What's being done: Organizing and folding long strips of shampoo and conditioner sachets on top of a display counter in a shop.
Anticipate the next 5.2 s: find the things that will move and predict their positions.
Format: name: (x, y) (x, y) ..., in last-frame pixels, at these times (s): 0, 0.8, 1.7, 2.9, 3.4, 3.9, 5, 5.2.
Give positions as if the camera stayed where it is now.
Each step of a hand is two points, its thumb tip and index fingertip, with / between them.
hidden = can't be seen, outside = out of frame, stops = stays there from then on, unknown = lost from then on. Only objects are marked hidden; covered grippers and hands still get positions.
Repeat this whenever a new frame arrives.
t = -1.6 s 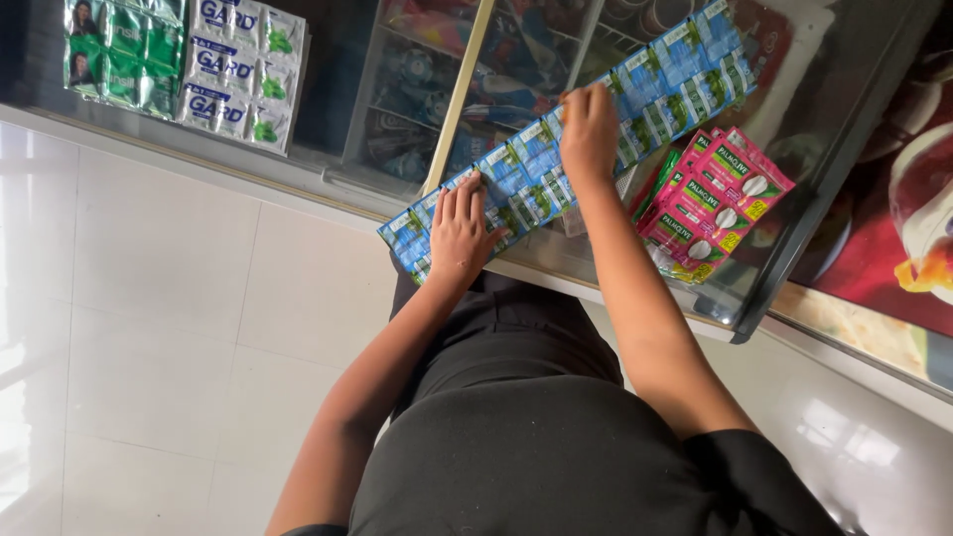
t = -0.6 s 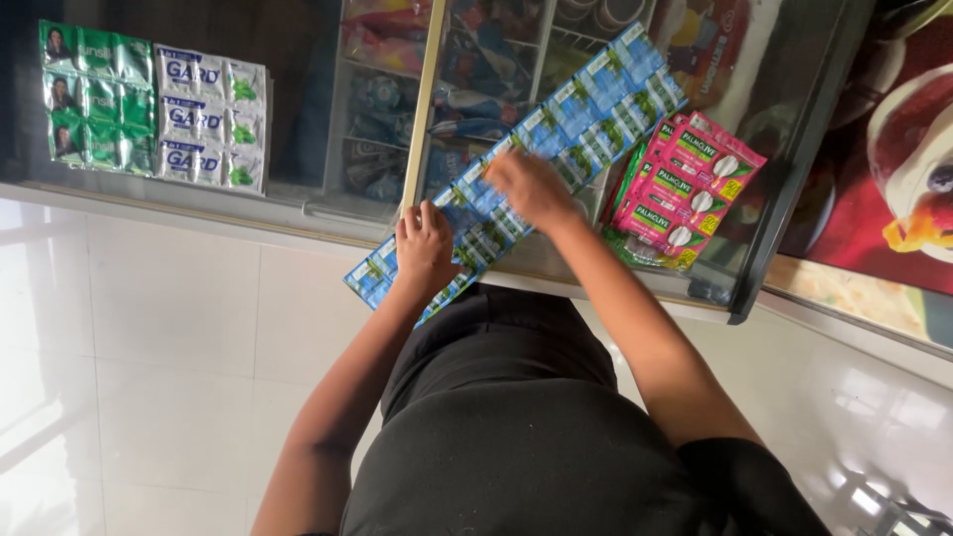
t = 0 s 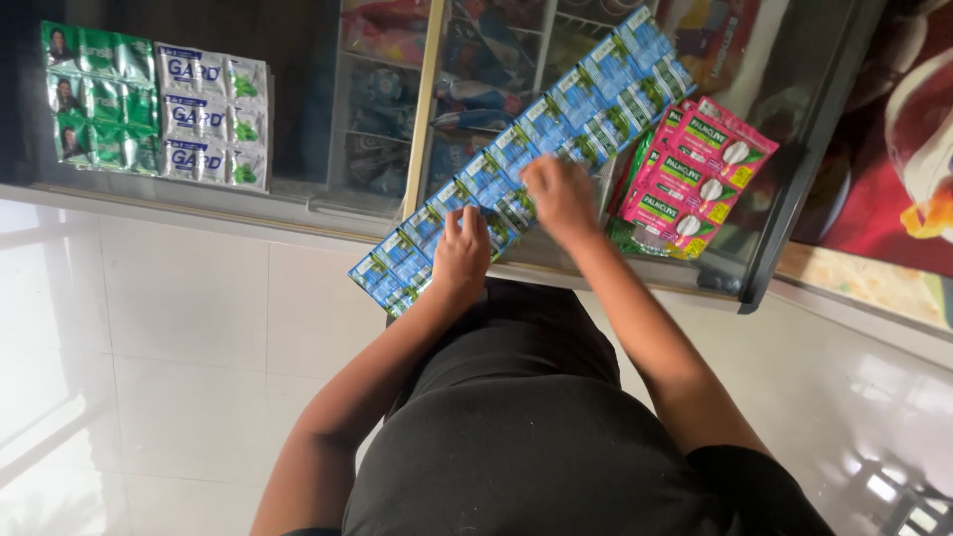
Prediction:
blue Palmolive sachet strip: (520, 170) (505, 181) (476, 192) (497, 195) (500, 171) (497, 183) stops
orange cloth: hidden hidden hidden (585, 210) (568, 192) hidden (486, 171) (485, 158)
left hand: (483, 232)/(477, 216) (490, 241)/(475, 180) (466, 241)/(433, 209) (501, 162)/(481, 136) (472, 152)/(458, 133) (469, 188)/(460, 170) (492, 207)/(469, 186) (492, 209)/(465, 188)
right hand: (530, 173)/(531, 176) (518, 202)/(513, 195) (533, 159)/(529, 159) (591, 174)/(600, 176) (563, 188)/(572, 181) (512, 192)/(514, 189) (503, 169)/(494, 157) (487, 172)/(483, 163)

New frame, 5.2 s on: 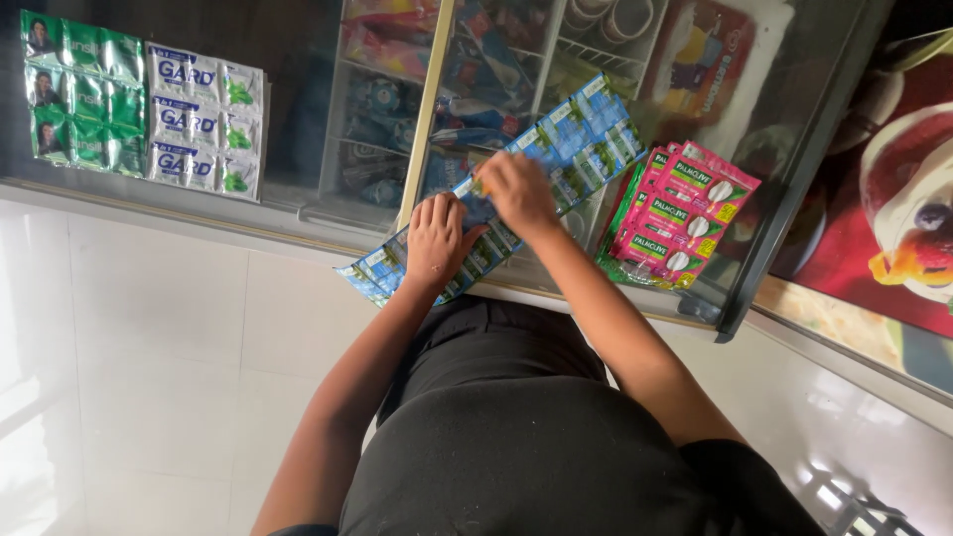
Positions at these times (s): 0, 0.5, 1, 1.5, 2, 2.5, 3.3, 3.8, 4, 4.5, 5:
blue Palmolive sachet strip: (484, 205) (501, 202) (496, 196) (493, 202) (492, 203) (466, 224) (489, 170) (463, 142) (465, 140) (448, 170) (453, 207)
orange cloth: (481, 179) (512, 164) (542, 150) (545, 142) (544, 165) (542, 187) (566, 219) (558, 239) stops
left hand: (484, 230)/(459, 207) (486, 227)/(466, 206) (495, 244)/(502, 225) (502, 247)/(503, 229) (501, 249)/(501, 228) (496, 254)/(492, 233) (512, 165)/(514, 152) (366, 247)/(349, 219) (373, 261)/(356, 241) (366, 203)/(353, 174) (358, 250)/(392, 218)
right hand: (482, 192)/(478, 184) (571, 118)/(578, 115) (551, 154)/(556, 146) (553, 136)/(555, 130) (586, 151)/(593, 147) (549, 196)/(546, 185) (514, 253)/(513, 228) (458, 215)/(458, 187) (477, 195)/(476, 169) (456, 242)/(475, 213) (447, 291)/(477, 251)

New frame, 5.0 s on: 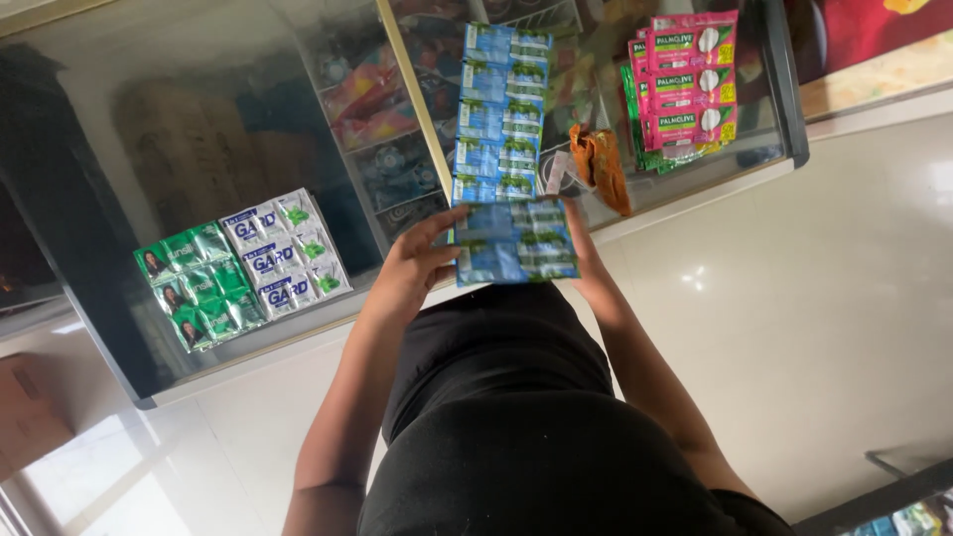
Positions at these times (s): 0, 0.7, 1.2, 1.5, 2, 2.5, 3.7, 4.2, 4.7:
blue Palmolive sachet strip: (503, 179) (499, 143) (497, 153) (499, 182) (501, 184) (508, 185) (492, 215) (404, 211) (363, 222)
left hand: (455, 255)/(464, 218) (447, 150)/(431, 119) (465, 235)/(446, 207) (463, 266)/(457, 239) (467, 195)/(453, 190) (469, 193)/(455, 191) (471, 229)/(444, 214) (378, 242)/(348, 222) (370, 276)/(333, 248)
right hand: (539, 250)/(542, 204) (538, 138)/(549, 136) (528, 198)/(539, 189) (536, 211)/(552, 198) (542, 187)/(547, 184) (547, 183)/(553, 180) (517, 213)/(540, 200) (438, 210)/(446, 195) (400, 232)/(408, 198)

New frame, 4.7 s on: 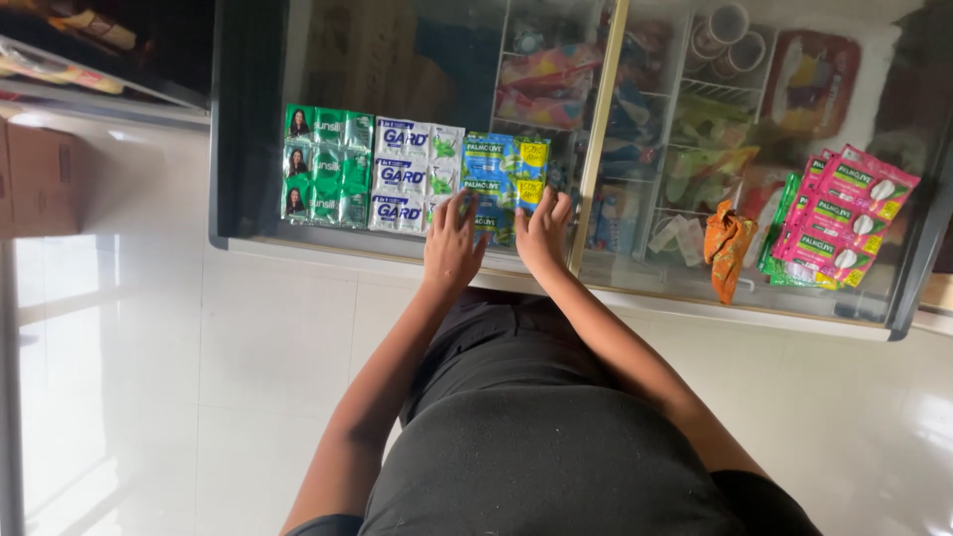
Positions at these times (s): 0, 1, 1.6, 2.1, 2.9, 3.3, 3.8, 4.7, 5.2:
orange cloth: (727, 246) (722, 233) (833, 278) (797, 297) (767, 424) (754, 509) outside outside outside
pink Palmolive sachet strip: (853, 217) (853, 217) (859, 212) (817, 246) (846, 397) (858, 516) outside outside outside
left hand: (489, 235)/(474, 194) (692, 278)/(717, 254) (819, 238)/(823, 212) (802, 256)/(788, 220) (844, 377)/(852, 358) (887, 506)/(893, 494) outside outside outside
right hand: (519, 210)/(547, 185) (723, 254)/(768, 223) (903, 254)/(894, 267) (842, 279)/(864, 260) (854, 444)/(843, 435) outside outside outside outside

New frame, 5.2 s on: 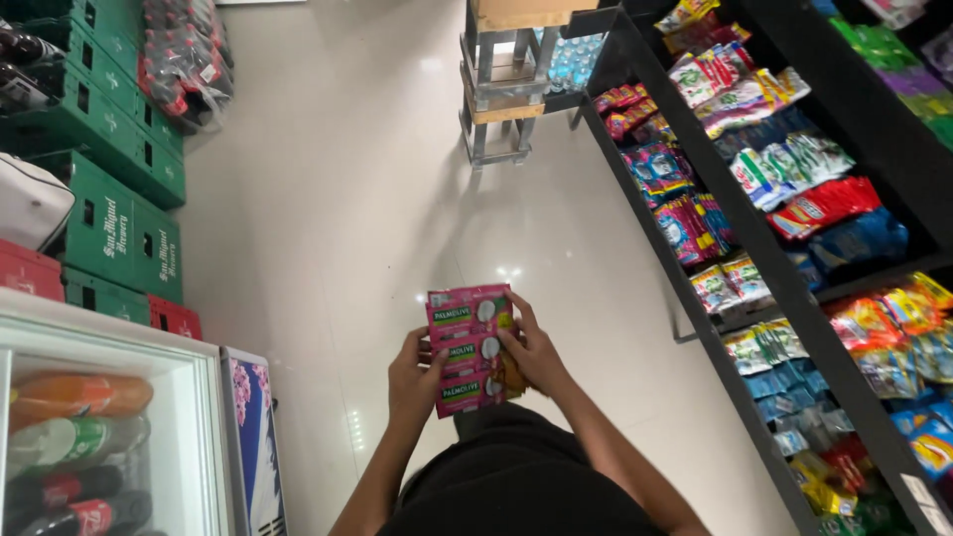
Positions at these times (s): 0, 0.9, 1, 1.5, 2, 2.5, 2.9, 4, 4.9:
orange cloth: (512, 372) (459, 392) (456, 419) outside outside outside outside outside outside
pink Palmolive sachet strip: (471, 350) (465, 340) (472, 368) outside outside outside outside outside outside
left hand: (448, 352)/(436, 332) (459, 308)/(464, 300) (472, 340)/(481, 325) outside outside outside outside unknown
right hand: (499, 331)/(508, 292) (491, 362)/(521, 360) (495, 394)/(525, 397) outside outside outside outside outside outside

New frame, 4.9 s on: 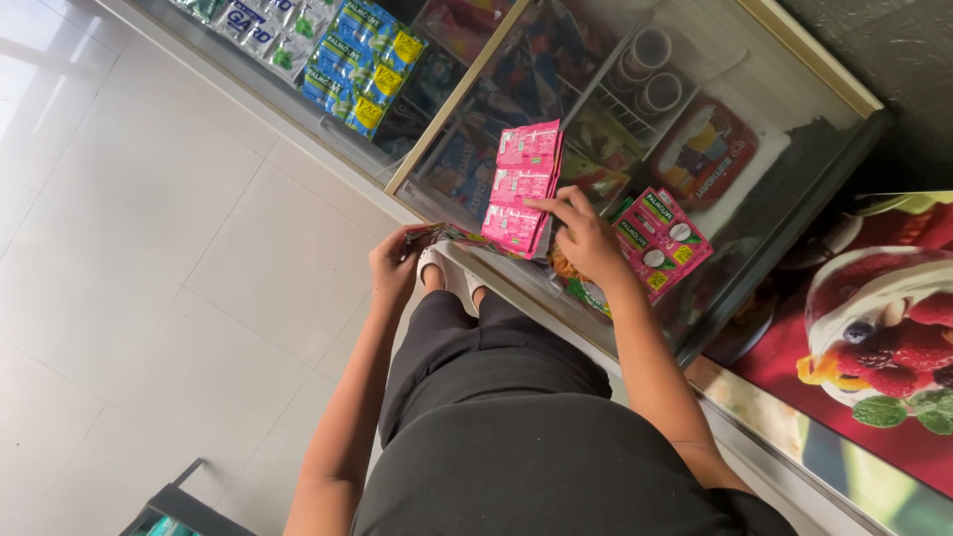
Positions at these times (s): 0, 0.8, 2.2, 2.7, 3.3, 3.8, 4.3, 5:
orange cloth: (563, 265) (530, 229) (590, 225) (591, 202) (503, 220) (496, 202) (504, 196) (437, 220)
pink Palmolive sachet strip: (514, 208) (513, 180) (510, 177) (568, 141) (607, 137) (604, 134) (549, 163) (518, 175)
left hand: (421, 245)/(428, 228) (428, 239)/(424, 231) (411, 222)/(399, 215) (448, 212)/(430, 199) (469, 217)/(449, 206) (451, 204)/(438, 194) (438, 211)/(439, 215) (397, 218)/(409, 207)
right hand: (564, 234)/(533, 206) (531, 193)/(532, 172) (572, 205)/(578, 196) (619, 162)/(623, 142) (529, 195)/(532, 177) (471, 192)/(481, 158) (487, 199)/(502, 185) (426, 208)/(427, 187)

